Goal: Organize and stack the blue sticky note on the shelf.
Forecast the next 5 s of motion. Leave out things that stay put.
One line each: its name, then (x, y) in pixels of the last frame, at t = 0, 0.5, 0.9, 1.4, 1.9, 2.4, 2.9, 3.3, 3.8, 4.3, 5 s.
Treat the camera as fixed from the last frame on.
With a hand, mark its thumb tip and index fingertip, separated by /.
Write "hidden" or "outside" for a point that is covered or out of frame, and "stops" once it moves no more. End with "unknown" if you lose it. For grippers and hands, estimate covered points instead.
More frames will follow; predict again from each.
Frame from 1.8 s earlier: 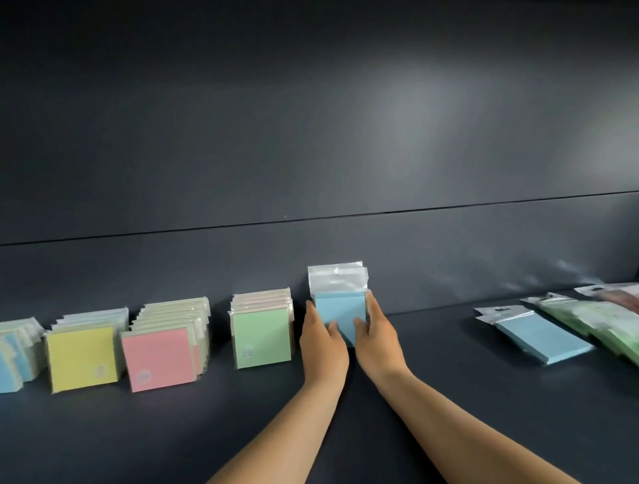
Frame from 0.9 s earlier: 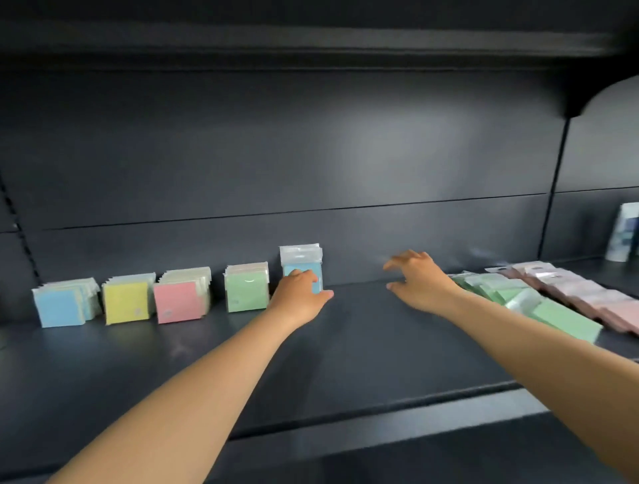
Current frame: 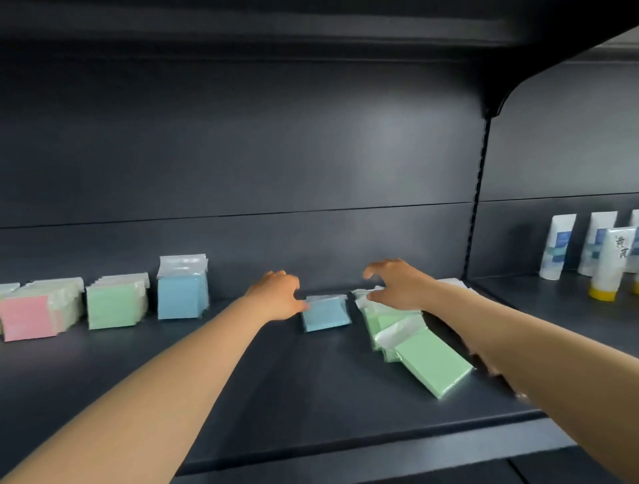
blue sticky note pack: (326, 313) (316, 309) (247, 298) (250, 298) (248, 298) (250, 294) hidden hidden hidden hidden hidden
blue sticky note pack: hidden (343, 306) (317, 313) (316, 315) (312, 311) (281, 290) (161, 309) (162, 306) (182, 298) stops
left hand: (309, 302)/(294, 291) (312, 309)/(299, 313) (237, 302)/(237, 302) (241, 300)/(239, 298) (238, 300)/(241, 294) (247, 295)/(257, 284) (141, 309)/(158, 299) (147, 313)/(157, 299) (169, 304)/(171, 289) (168, 304)/(175, 284) (125, 325)/(140, 305)
right hand: (366, 290)/(364, 273) (350, 299)/(365, 297) (320, 317)/(334, 309) (314, 323)/(327, 306) (316, 312)/(316, 303) (284, 293)/(285, 285) (171, 313)/(175, 297) (170, 313)/(177, 294) (192, 306)/(199, 286) (188, 304)/(197, 284) (198, 324)/(216, 293)

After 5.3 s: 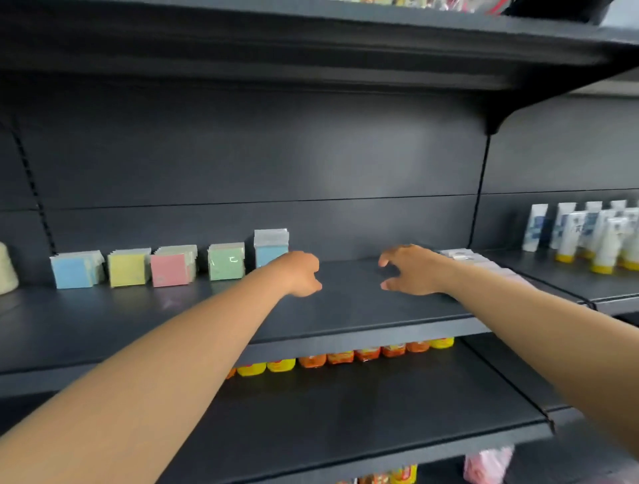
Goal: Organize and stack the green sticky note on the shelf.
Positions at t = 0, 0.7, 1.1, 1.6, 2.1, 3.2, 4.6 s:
green sticky note pack: (452, 284) (452, 284) (456, 287) (396, 280) (381, 277) hidden hidden
green sticky note pack: hidden hidden hidden (456, 271) (444, 273) (350, 255) (316, 251)
left hand: (316, 279)/(310, 271) (426, 282)/(422, 279) (458, 286)/(448, 295) (397, 280)/(395, 279) (379, 277)/(377, 273) (343, 259)/(343, 250) (312, 253)/(304, 248)
right hand: (379, 280)/(378, 259) (487, 285)/(478, 270) (481, 294)/(465, 284) (461, 280)/(476, 274) (444, 283)/(447, 275) (362, 264)/(358, 249) (325, 253)/(328, 247)

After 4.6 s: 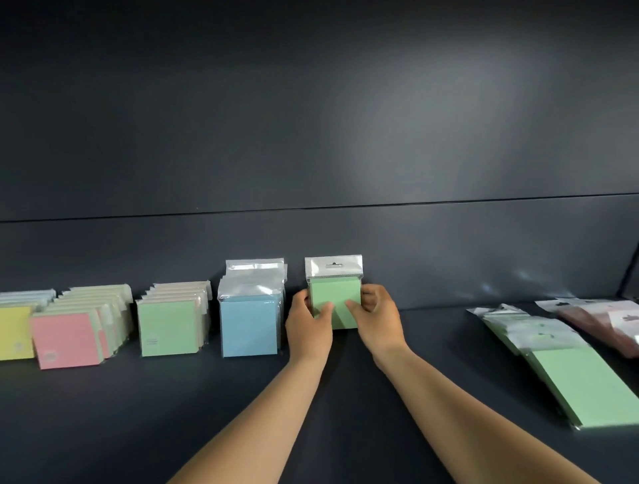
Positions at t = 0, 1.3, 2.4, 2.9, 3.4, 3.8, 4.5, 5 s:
green sticky note pack: (581, 381) (581, 381) (461, 338) (460, 337) (471, 345) hidden hidden hidden
green sticky note pack: hidden hidden (552, 364) (543, 361) (530, 341) (431, 330) (339, 301) (336, 304)
left hand: (327, 302)/(314, 289) outside/(574, 421) (463, 352)/(464, 346) (463, 351)/(464, 343) (475, 352)/(482, 341) (419, 341)/(430, 327) (315, 308)/(310, 287) (315, 308)/(315, 285)
right hand: (350, 302)/(356, 288) outside (591, 384)/(571, 327) (574, 384)/(573, 359) (567, 359)/(576, 356) (454, 341)/(451, 334) (359, 312)/(358, 285) (357, 314)/(343, 294)

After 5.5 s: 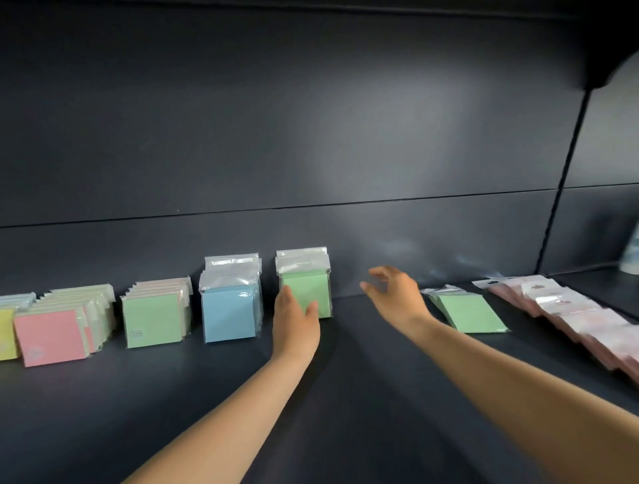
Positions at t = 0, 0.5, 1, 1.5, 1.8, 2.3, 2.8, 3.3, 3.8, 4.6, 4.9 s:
green sticky note pack: (471, 311) (471, 311) (472, 313) (418, 309) (403, 301) (392, 301) (382, 299) (383, 301) (303, 317) hidden hidden
green sticky note pack: hidden hidden hidden (486, 302) (466, 302) (449, 312) (446, 326) (417, 288) (333, 316) (309, 300) (309, 299)
left hand: (309, 299)/(287, 282) (429, 289)/(401, 272) (480, 313)/(449, 307) (413, 312)/(412, 308) (392, 307)/(397, 300) (382, 305)/(386, 297) (375, 305)/(371, 294) (370, 306)/(378, 293) (315, 330)/(322, 310) (289, 305)/(277, 281) (297, 306)/(291, 278)
right hand: (362, 282)/(370, 270) (510, 280)/(502, 258) (550, 278)/(529, 259) (504, 295)/(529, 290) (463, 313)/(480, 306) (466, 327)/(451, 312) (472, 332)/(453, 310) (439, 295)/(428, 288) (347, 327)/(347, 317) (323, 306)/(321, 286) (325, 307)/(314, 289)

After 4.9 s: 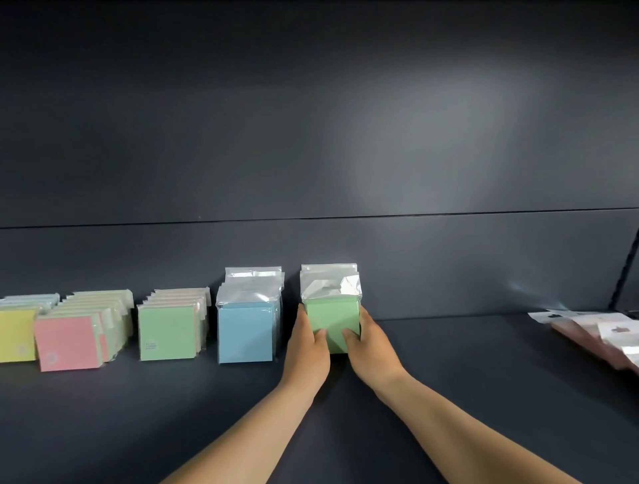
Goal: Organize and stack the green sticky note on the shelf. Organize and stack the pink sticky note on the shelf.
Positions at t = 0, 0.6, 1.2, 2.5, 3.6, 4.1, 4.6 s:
pink sticky note pack: outside outside outside outside (581, 396) hidden hidden
pink sticky note pack: hidden hidden hidden outside outside (455, 343) (410, 310)
left hand: (318, 328)/(313, 295) (356, 345)/(330, 313) outside outside outside/(631, 406) (459, 357)/(465, 334) (398, 319)/(395, 297)
right hand: (350, 331)/(339, 310) (399, 332)/(404, 301) outside outside outside (507, 381)/(499, 347) (447, 319)/(429, 303)

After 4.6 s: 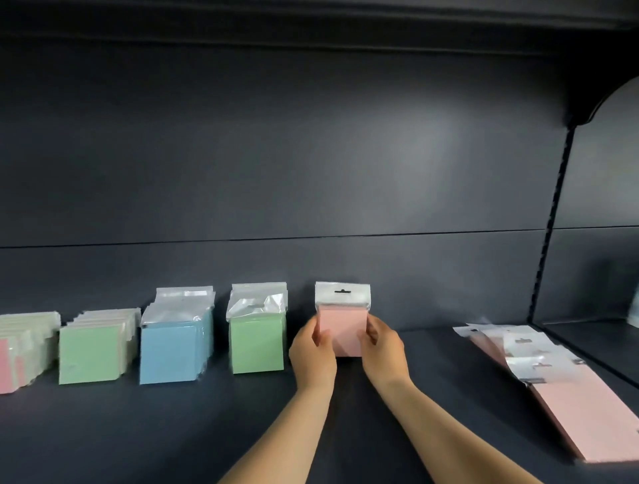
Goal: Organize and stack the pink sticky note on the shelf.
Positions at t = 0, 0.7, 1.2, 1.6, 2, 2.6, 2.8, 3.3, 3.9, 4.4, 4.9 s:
pink sticky note pack: (342, 325) (333, 321) (336, 317) (326, 314) (326, 314) (326, 314) (326, 314) (326, 314) (326, 314) hidden hidden
pink sticky note pack: (589, 412) (589, 412) (589, 412) (589, 412) (589, 412) (502, 381) (501, 380) (502, 384) hidden hidden hidden
pink sticky note pack: hidden hidden hidden (615, 401) (615, 401) (592, 392) (588, 392) (570, 394) (407, 358) (344, 326) (335, 324)
left hand: (324, 334)/(324, 313) (317, 327)/(317, 314) (333, 323)/(326, 305) (445, 329)/(431, 317) (555, 388)/(528, 389) (476, 383)/(485, 377) (475, 382)/(484, 375) (520, 389)/(492, 368) (385, 359)/(383, 335) (326, 332)/(322, 313) (322, 332)/(313, 310)
right hand: (367, 333)/(353, 318) (357, 324)/(350, 311) (392, 316)/(396, 303) (557, 340)/(539, 315) outside/(613, 336) (584, 396)/(611, 396) (586, 399)/(588, 394) (556, 388)/(562, 379) (405, 361)/(396, 341) (361, 330)/(356, 316) (350, 332)/(344, 323)

